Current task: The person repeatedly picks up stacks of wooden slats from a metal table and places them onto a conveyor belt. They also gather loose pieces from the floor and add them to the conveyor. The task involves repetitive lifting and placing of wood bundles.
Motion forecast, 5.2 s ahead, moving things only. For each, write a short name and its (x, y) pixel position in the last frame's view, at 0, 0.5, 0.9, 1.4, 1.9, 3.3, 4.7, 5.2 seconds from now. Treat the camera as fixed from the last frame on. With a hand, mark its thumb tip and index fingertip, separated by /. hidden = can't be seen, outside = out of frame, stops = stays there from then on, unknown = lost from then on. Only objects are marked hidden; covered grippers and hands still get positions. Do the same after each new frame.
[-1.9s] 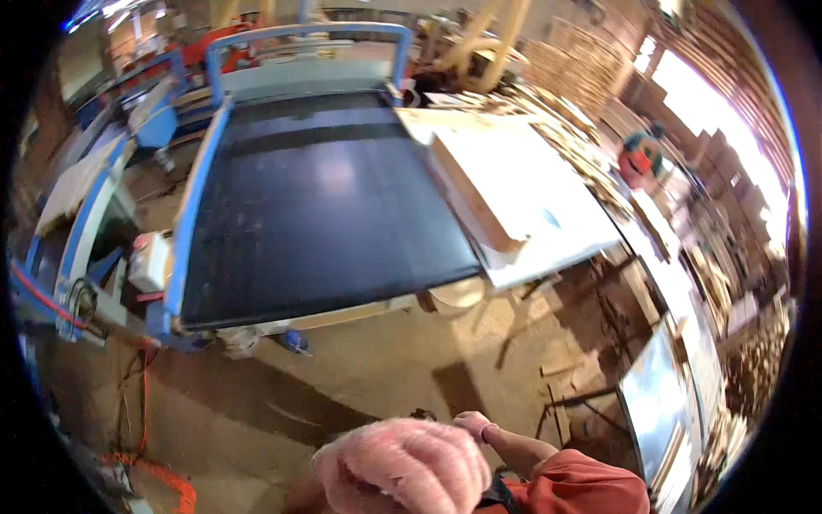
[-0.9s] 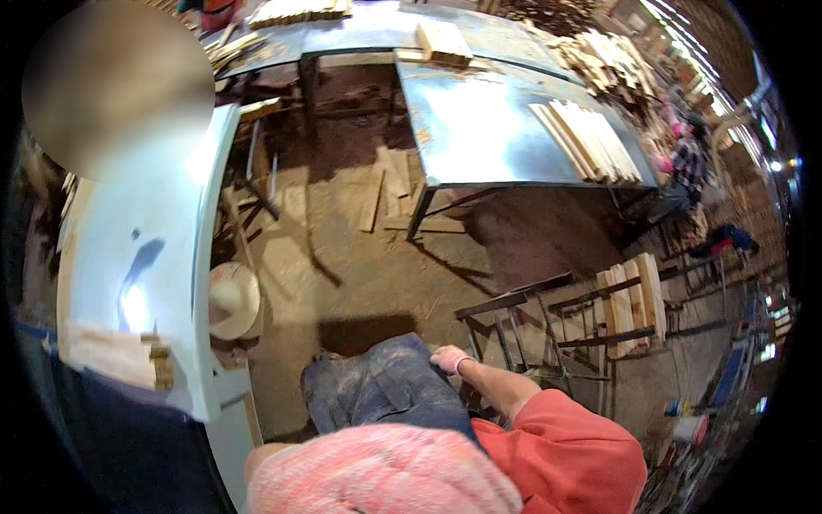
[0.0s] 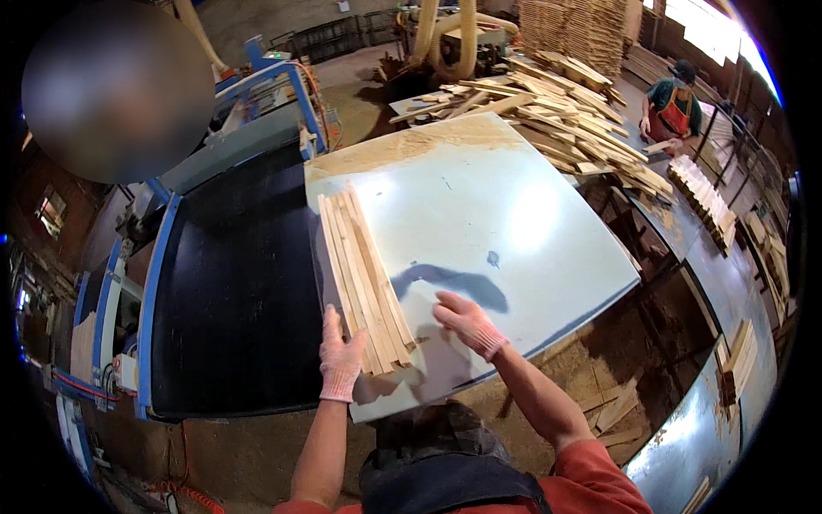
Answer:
small bundle of wooden slats: (363, 283) (312, 293) (203, 327) (160, 318) hidden hidden hidden hidden
left hand: (361, 332)/(332, 307) (318, 339)/(286, 309) (212, 366)/(185, 349) (167, 347)/(150, 336) (243, 318)/(237, 298) (637, 367)/(632, 358) (688, 214)/(676, 205) (682, 205)/(677, 202)
right hand: (439, 306)/(437, 302) (310, 312)/(330, 303) (202, 354)/(221, 349) (214, 412)/(224, 411) (351, 455)/(346, 441) (600, 441)/(594, 442) (720, 266)/(723, 275) (721, 252)/(719, 258)

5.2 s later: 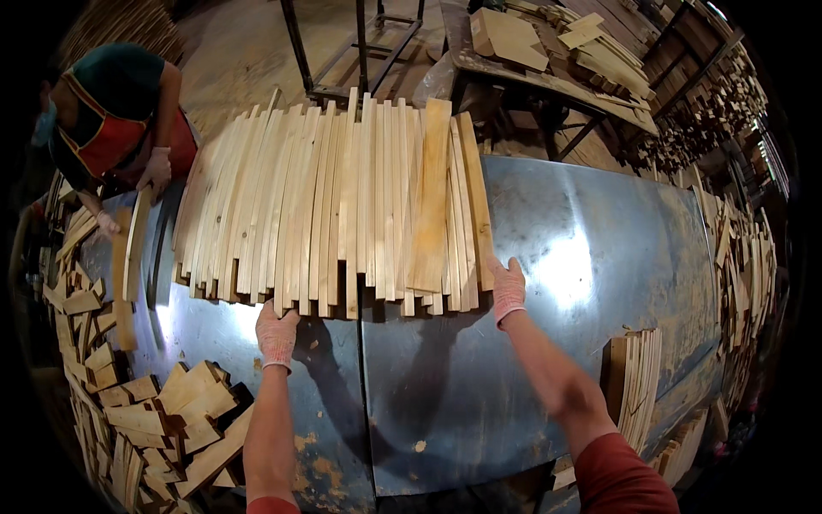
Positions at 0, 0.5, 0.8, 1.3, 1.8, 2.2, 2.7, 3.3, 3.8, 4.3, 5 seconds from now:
wide bundle of pale wooden slats: (385, 206) (400, 208) (395, 210) (426, 273) (471, 413) (459, 412) (432, 383) (470, 416) stops
flat orange-tinted plank: (430, 195) (454, 192) (453, 194) (489, 265) (545, 413) (543, 397) (605, 413) hidden hidden hidden hidden
compact stack of wooden slats: (635, 385) (635, 385) (635, 385) (635, 385) (635, 385) (635, 385) (635, 385) (618, 408) (625, 403) (637, 402) (637, 402)
left hand: (295, 312)/(283, 301) (337, 330)/(320, 312) (343, 242)/(306, 244) (367, 325)/(334, 317) (409, 471)/(376, 455) (412, 462)/(375, 444) (389, 451)/(346, 436) (604, 422)/(589, 406) (620, 410)/(611, 397) (608, 437)/(600, 409) (382, 435)/(359, 414)
right hand: (480, 264)/(482, 268) (495, 251)/(499, 255) (478, 223)/(496, 225) (510, 304)/(521, 301) (545, 450)/(555, 440) (498, 455)/(518, 426) (576, 449)/(586, 442) (567, 462)/(579, 448) (582, 452)/(591, 439) (577, 450)/(590, 436) (559, 407)/(559, 390)

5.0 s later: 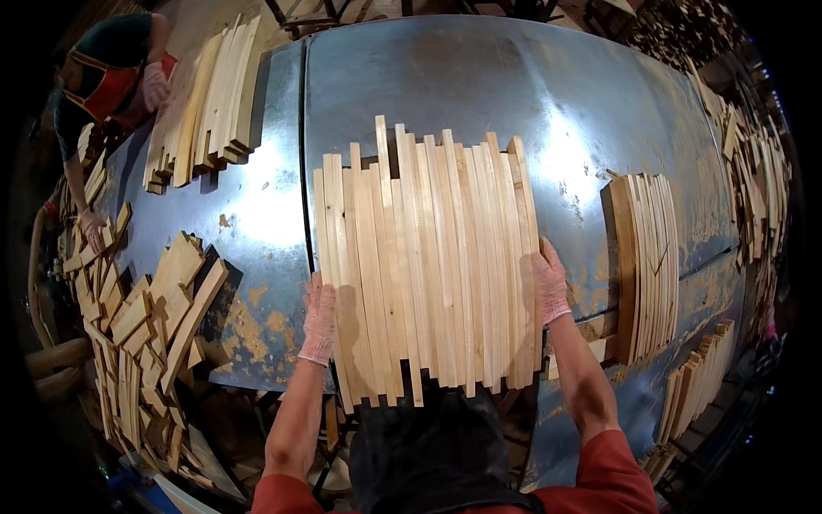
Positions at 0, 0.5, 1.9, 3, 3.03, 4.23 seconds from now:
wide bundle of pale wooden slats: (428, 267) (436, 292) outside outside outside outside
left hand: (335, 287)/(315, 270) (347, 324)/(354, 310) outside outside stops
right hand: (534, 250)/(535, 237) (529, 274)/(523, 269) outside outside outside outside

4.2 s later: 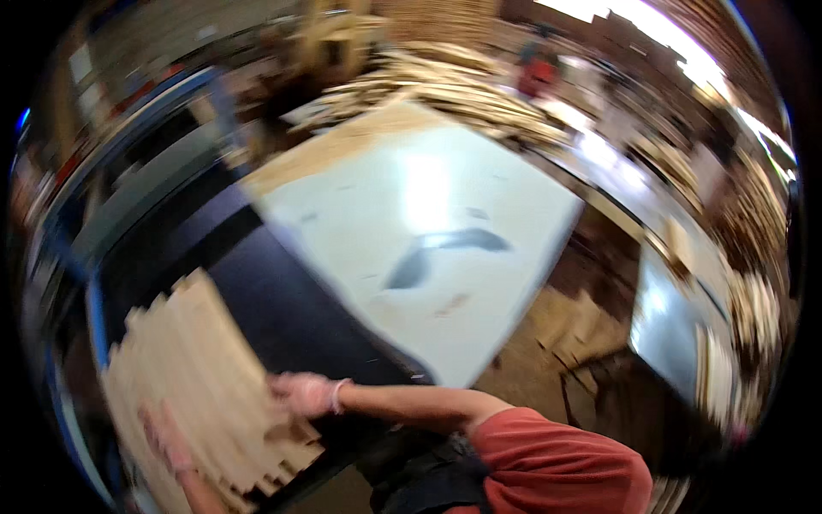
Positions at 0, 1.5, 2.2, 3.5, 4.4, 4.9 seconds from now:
wide bundle of mixed-tone wooden slats: (713, 373) (713, 373) (713, 373) (700, 361) (699, 361) (704, 325)
left hand: (168, 405)/(148, 403) (594, 328)/(590, 331) (671, 358)/(662, 353) (685, 345)/(681, 337) (687, 346)/(680, 349) (690, 317)/(683, 318)
right hand: (274, 409)/(276, 393) (632, 403)/(631, 404) (694, 407)/(694, 411) (699, 405)/(698, 406) (705, 384)/(696, 388) (715, 349)/(711, 353)

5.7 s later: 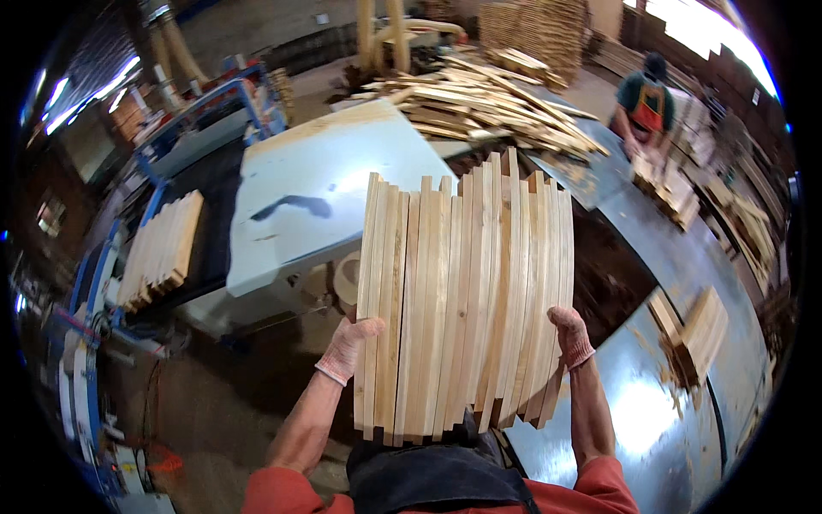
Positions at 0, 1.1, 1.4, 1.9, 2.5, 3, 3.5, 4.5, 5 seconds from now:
wide bundle of mixed-tone wooden slats: (462, 302) (320, 226) (293, 228) (242, 233) (240, 230) (222, 234) (213, 162) stops
narrow bundle of uneven wooden slats: hidden hidden hidden hidden (248, 202) (264, 199) stops
left hand: (376, 326)/(385, 304) (266, 213)/(260, 224) (240, 213)/(228, 219) (201, 230)/(188, 224) (224, 222)/(221, 211) (223, 220)/(220, 209) (145, 259)/(134, 254) (122, 279)/(117, 274) (207, 239)/(212, 231)
right hand: (554, 313)/(545, 309) (366, 181)/(364, 186) (333, 182)/(330, 185) (259, 187)/(263, 194) (225, 200)/(235, 181) (240, 195)/(251, 175) (219, 203)/(231, 189) (211, 238)/(227, 220) (222, 260)/(233, 244)

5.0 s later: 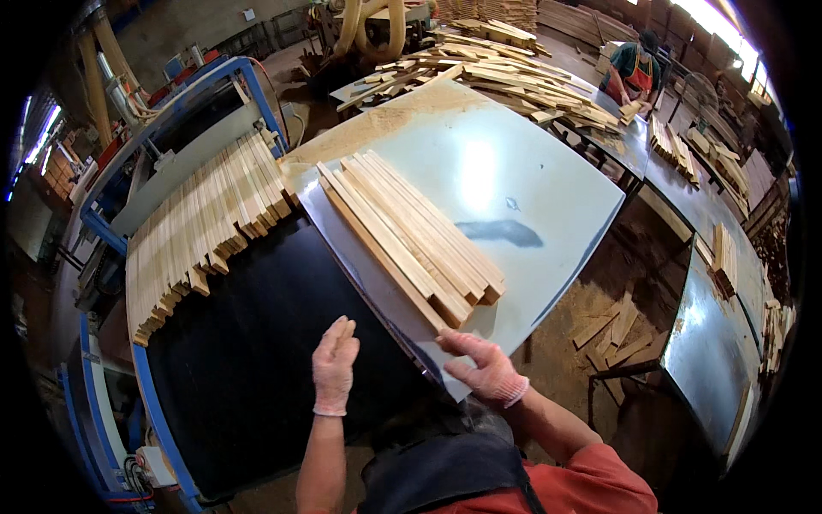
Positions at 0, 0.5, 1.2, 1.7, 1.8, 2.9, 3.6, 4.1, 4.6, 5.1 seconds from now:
narrow bundle of uneven wooden slats: (411, 240) (405, 240) (400, 252) (309, 331) (270, 364) (175, 402) hidden hidden hidden hidden
left hand: (352, 340)/(344, 320) (405, 273)/(366, 270) (405, 261)/(368, 256) (316, 359)/(274, 340) (274, 396)/(243, 372) (182, 427)/(167, 420) (547, 377)/(549, 364) (598, 305)/(592, 301) (651, 251)/(644, 253) (660, 213)/(651, 214)
right hand: (447, 367)/(444, 332) (478, 230)/(480, 214) (408, 228)/(427, 230) (318, 312)/(335, 310) (276, 354)/(292, 342) (247, 454)/(236, 453) (547, 396)/(546, 385) (574, 397)/(573, 395) (605, 354)/(598, 362) (642, 297)/(642, 298)

